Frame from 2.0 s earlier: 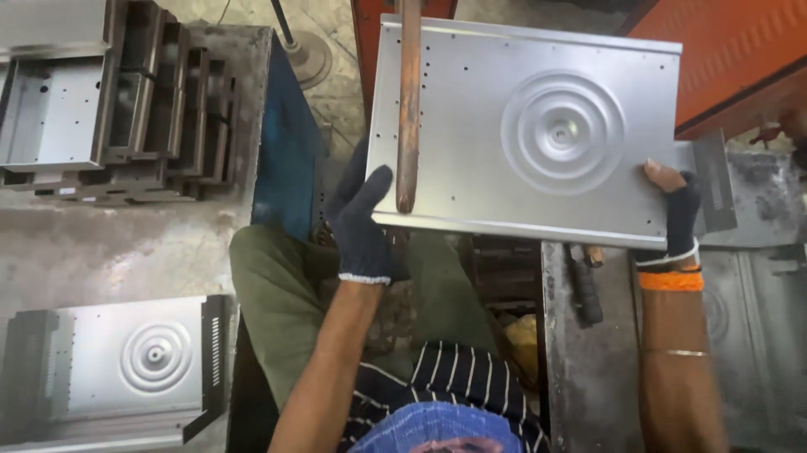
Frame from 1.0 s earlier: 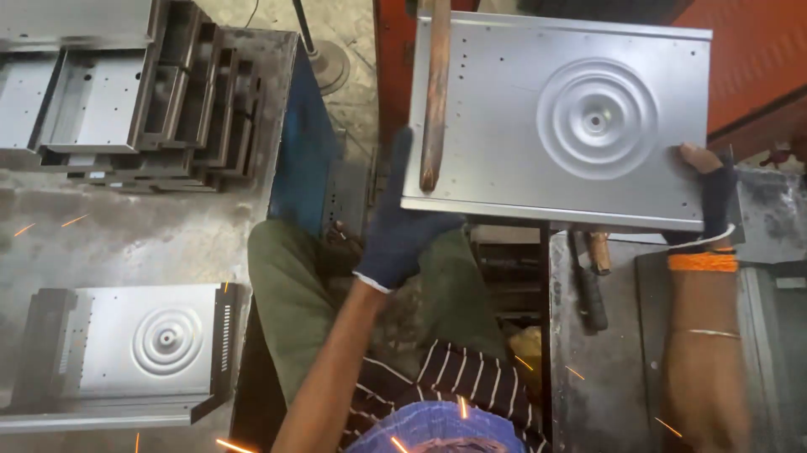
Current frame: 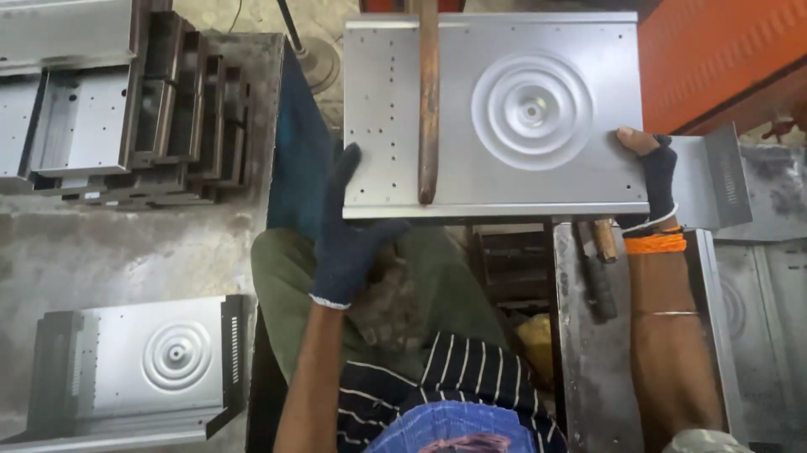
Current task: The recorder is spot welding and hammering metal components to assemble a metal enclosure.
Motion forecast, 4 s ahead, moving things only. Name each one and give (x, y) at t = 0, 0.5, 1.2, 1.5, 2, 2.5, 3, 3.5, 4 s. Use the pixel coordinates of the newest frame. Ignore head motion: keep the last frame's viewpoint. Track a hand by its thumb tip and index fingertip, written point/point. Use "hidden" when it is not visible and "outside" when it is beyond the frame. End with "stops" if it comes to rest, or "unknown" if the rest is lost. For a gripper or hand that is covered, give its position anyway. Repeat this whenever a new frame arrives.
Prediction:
steel enclosure with embossed rings: (494, 117) (426, 121) (360, 109) (344, 110) (460, 141) (446, 164) (480, 169) (490, 171) (471, 149)
left hand: (410, 221)/(353, 150) (346, 214)/(293, 150) (280, 219)/(229, 155) (251, 212)/(211, 159) (338, 215)/(353, 193) (371, 150)/(356, 138) (377, 120)/(386, 140) (379, 134)/(388, 150) (359, 104)/(370, 117)
right hand: (628, 130)/(617, 125) (560, 131)/(541, 131) (490, 131)/(471, 114) (471, 138)/(459, 116) (586, 170)/(562, 163) (427, 145)/(427, 112) (436, 134)/(460, 158) (442, 142)/(469, 157) (436, 116)/(452, 120)

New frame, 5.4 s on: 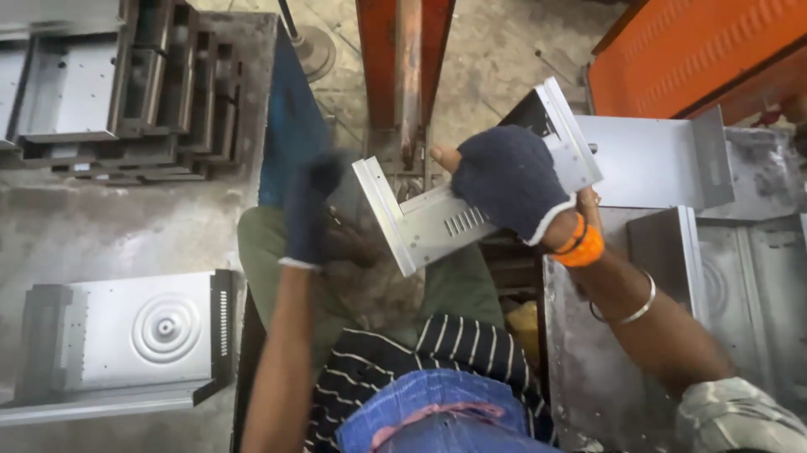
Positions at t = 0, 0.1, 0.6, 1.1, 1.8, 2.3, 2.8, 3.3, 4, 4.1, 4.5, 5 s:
steel enclosure with embossed rings: (477, 195) (470, 218) (414, 251) (322, 159) (317, 152) (330, 133) (332, 125) (340, 136) (507, 297) (598, 324) outside (723, 278)
left hand: (328, 182)/(331, 165) (310, 218)/(320, 209) (327, 187)/(331, 225) (381, 118)/(350, 151) (372, 107)/(351, 131) (377, 82)/(355, 104) (385, 79)/(363, 100) (389, 100)/(372, 121) (595, 291)/(550, 323) (706, 361)/(652, 369) (728, 350)/(721, 338) (548, 261)/(541, 254)
right hand: (438, 158)/(477, 183) (474, 159)/(489, 200) (583, 199)/(566, 167) (439, 103)/(436, 138) (434, 101)/(423, 126) (441, 77)/(429, 103) (443, 77)/(438, 100) (445, 93)/(439, 113) (659, 185)/(644, 237) (792, 226)/(754, 269) outside (659, 224)/(666, 243)

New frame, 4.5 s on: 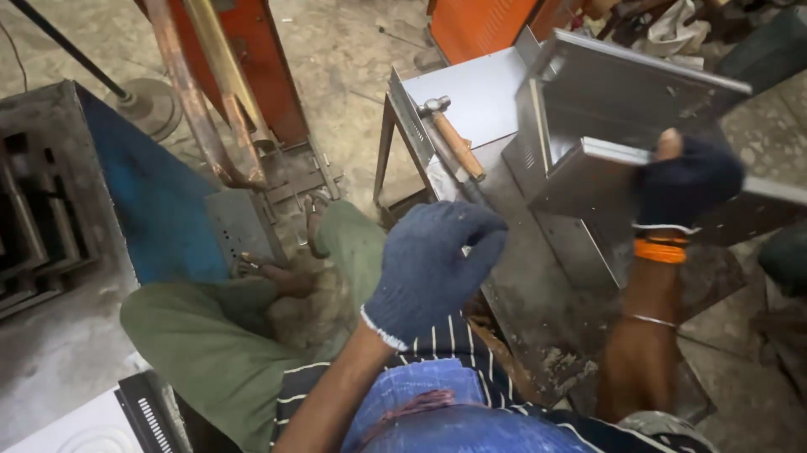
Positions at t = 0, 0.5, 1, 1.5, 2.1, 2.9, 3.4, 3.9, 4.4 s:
steel enclosure with embossed rings: (637, 145) (553, 168) stops
steel enclosure with embossed rings: (88, 425) (88, 425) outside outside outside (139, 189) (106, 159) (124, 138) (121, 153)
left hand: (502, 243)/(500, 234) (376, 225)/(374, 220) (124, 397)/(121, 430) outside outside (181, 253)/(195, 236) (256, 265)/(257, 253) outside outside
right hand: (671, 135)/(666, 169) (468, 150)/(485, 163) (194, 403)/(212, 384) (206, 368)/(226, 367) (224, 333)/(207, 329) (355, 164)/(336, 149) (296, 264)/(290, 243) (259, 271)/(267, 261) (270, 270)/(280, 247)

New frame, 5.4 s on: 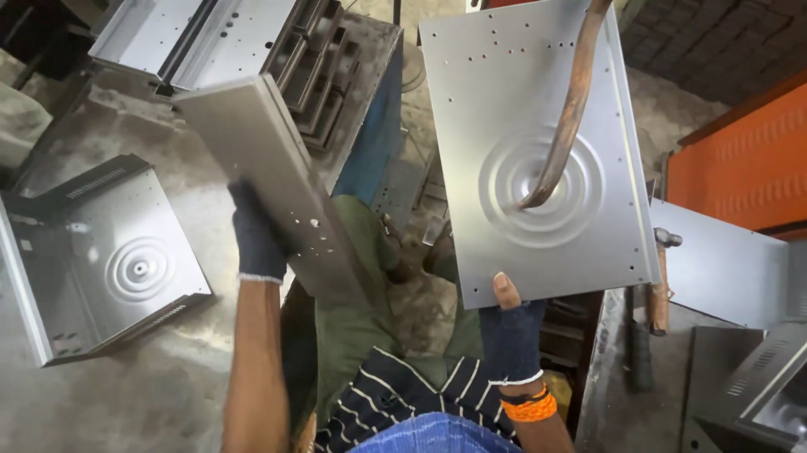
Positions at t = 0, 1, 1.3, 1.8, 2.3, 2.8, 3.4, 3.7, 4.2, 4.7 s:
steel enclosure with embossed rings: (536, 154) (531, 155) (532, 158) (525, 155) (522, 162) (537, 164) (599, 140) (602, 136) (597, 152) (528, 157)
narrow flanged steel panel: (280, 195) (385, 201) (408, 195) (437, 151) (430, 161) (463, 151) (511, 120) (518, 117) (511, 137) (481, 225)
left hand: (232, 190)/(264, 187) (389, 219)/(402, 225) (394, 201)/(416, 220) (409, 156)/(439, 167) (447, 246)/(453, 240) (449, 216)/(450, 189) (512, 155)/(502, 109) (520, 146)/(512, 102) (513, 178)/(503, 135) (560, 281)/(477, 247)
right hand: (500, 279)/(514, 258) (504, 272)/(511, 252) (502, 275)/(505, 257) (479, 286)/(491, 262) (489, 270)/(495, 261) (599, 281)/(580, 259) (694, 213)/(657, 191) (694, 207)/(664, 190) (693, 202)/(656, 195) (662, 249)/(627, 219)

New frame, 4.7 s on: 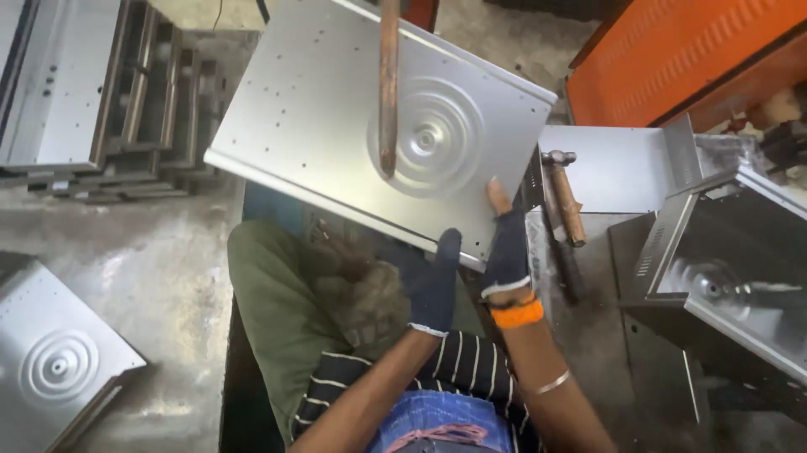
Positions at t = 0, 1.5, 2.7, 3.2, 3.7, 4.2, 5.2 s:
steel enclosure with embossed rings: (385, 132) (465, 119) (457, 118) (481, 108) (481, 107) (488, 99) (481, 112)
narrow flanged steel panel: (340, 211) (473, 214) (466, 209) (480, 204) (485, 202) (496, 196) (483, 205)
left hand: (453, 236)/(376, 231) (353, 185)/(344, 151) (338, 182)/(326, 139) (359, 152)/(346, 120) (356, 157)/(340, 126) (359, 162)/(342, 131) (405, 214)/(347, 143)
right hand: (521, 177)/(491, 160) (592, 134)/(571, 133) (577, 145)/(559, 146) (605, 142)/(589, 142) (606, 135)/(585, 132) (617, 121)/(598, 121) (608, 130)/(594, 123)

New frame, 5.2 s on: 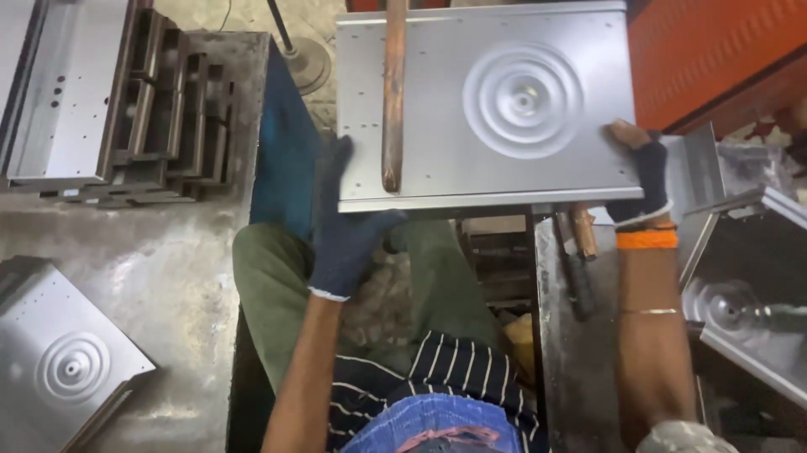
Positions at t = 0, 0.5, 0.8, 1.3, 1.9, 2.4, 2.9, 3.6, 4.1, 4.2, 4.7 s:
steel enclosure with embossed rings: (487, 107) (459, 118) (410, 121) (378, 117) (309, 113) (289, 122) (447, 123) (420, 167) (451, 170) (453, 168) (458, 165)
narrow flanged steel panel: (489, 204) (465, 214) (418, 217) (386, 212) (312, 208) (292, 220) (440, 225) (335, 182) (365, 195) (367, 194) (371, 193)
left hand: (408, 214)/(348, 142) (376, 224)/(322, 168) (336, 220)/(285, 168) (299, 220)/(248, 170) (215, 203)/(169, 152) (114, 205)/(130, 173) (314, 193)/(331, 179) (342, 124)/(341, 129) (338, 118)/(357, 140) (341, 119)/(357, 140) (345, 121)/(360, 139)
right hand: (621, 124)/(607, 117) (588, 127)/(570, 131) (550, 128)/(537, 130) (511, 117)/(492, 118) (446, 128)/(430, 113) (425, 142)/(413, 124) (568, 181)/(555, 177) (414, 146)/(423, 147) (416, 131)/(448, 151) (417, 131)/(450, 151) (420, 131)/(457, 153)

